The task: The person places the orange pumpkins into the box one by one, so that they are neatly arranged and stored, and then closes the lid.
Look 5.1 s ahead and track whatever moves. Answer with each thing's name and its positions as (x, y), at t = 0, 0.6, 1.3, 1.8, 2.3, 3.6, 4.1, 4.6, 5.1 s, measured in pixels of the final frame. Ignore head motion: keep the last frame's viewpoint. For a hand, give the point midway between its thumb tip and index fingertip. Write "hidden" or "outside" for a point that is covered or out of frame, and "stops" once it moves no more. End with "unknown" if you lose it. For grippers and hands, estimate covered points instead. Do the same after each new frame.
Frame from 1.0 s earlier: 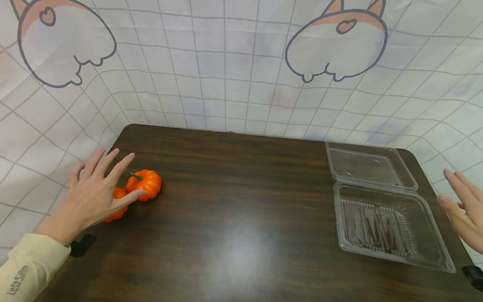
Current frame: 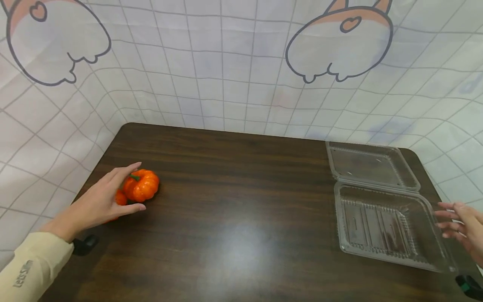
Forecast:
orange toy pumpkin: (142, 185) (142, 185) (142, 185) (143, 183) (146, 177) (170, 190) (181, 190) (191, 188) (203, 188)
clear plastic clamshell box: (387, 219) (387, 219) (386, 219) (386, 219) (386, 219) (355, 213) (337, 207) (323, 206) (306, 205)
left hand: (147, 184) (150, 182) (147, 178) (148, 179) (148, 175) (172, 188) (181, 187) (190, 184) (202, 184)
right hand: (437, 203) (424, 214) (422, 214) (423, 214) (422, 214) (391, 209) (374, 206) (360, 204) (344, 199)

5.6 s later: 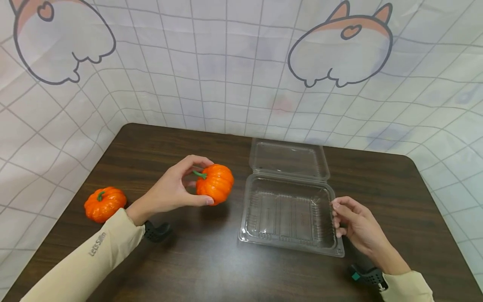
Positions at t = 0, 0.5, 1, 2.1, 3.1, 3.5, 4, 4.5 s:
orange toy pumpkin: (215, 184) (228, 187) (243, 192) (265, 195) (282, 200) (287, 204) (289, 207) (291, 212)
clear plastic clamshell box: (290, 206) (283, 208) (279, 208) (274, 207) stops
left hand: (213, 181) (227, 184) (242, 189) (264, 193) (282, 197) (289, 201) (292, 204) (293, 209)
right hand: (328, 203) (322, 202) (317, 202) (314, 200) stops

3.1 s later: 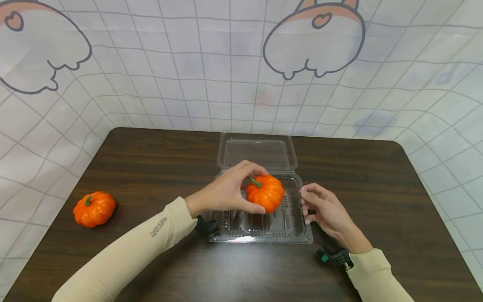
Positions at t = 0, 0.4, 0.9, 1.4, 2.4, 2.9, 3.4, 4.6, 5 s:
orange toy pumpkin: (266, 194) (271, 198) (274, 200) (277, 205) (278, 209) (278, 212) stops
left hand: (265, 191) (272, 195) (276, 197) (278, 202) (280, 205) (279, 204) (275, 200) (240, 182) (221, 180)

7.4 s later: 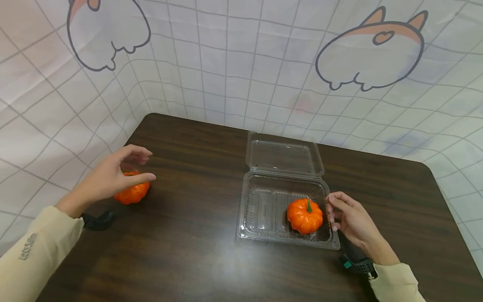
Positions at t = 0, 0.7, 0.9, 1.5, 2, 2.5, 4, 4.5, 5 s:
orange toy pumpkin: (131, 189) (131, 189) (131, 189) (131, 189) (131, 187) (131, 187) (136, 185) (139, 184) (142, 183)
left hand: (157, 166) (138, 177) (135, 179) (131, 185) (131, 187) (130, 187) (133, 184) (137, 184) (139, 182)

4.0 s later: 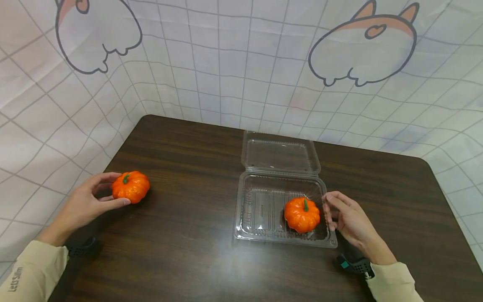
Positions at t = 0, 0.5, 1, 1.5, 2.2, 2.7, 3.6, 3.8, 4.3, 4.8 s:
orange toy pumpkin: (131, 187) (134, 186) (137, 185) (143, 182) (163, 181) (175, 181) (200, 184) (205, 184) (221, 184) (235, 184)
left hand: (129, 187) (132, 186) (135, 184) (140, 182) (159, 181) (171, 181) (193, 183) (198, 183) (213, 183) (226, 183)

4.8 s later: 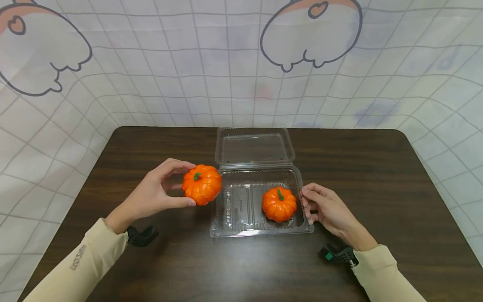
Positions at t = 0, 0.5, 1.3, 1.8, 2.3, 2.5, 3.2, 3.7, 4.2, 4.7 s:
orange toy pumpkin: (202, 185) (211, 186) (222, 190) (229, 194) (236, 196) (238, 198) (244, 199) (247, 198) stops
left hand: (196, 184) (205, 184) (217, 188) (223, 192) (231, 195) (233, 196) (239, 196) (243, 195) stops

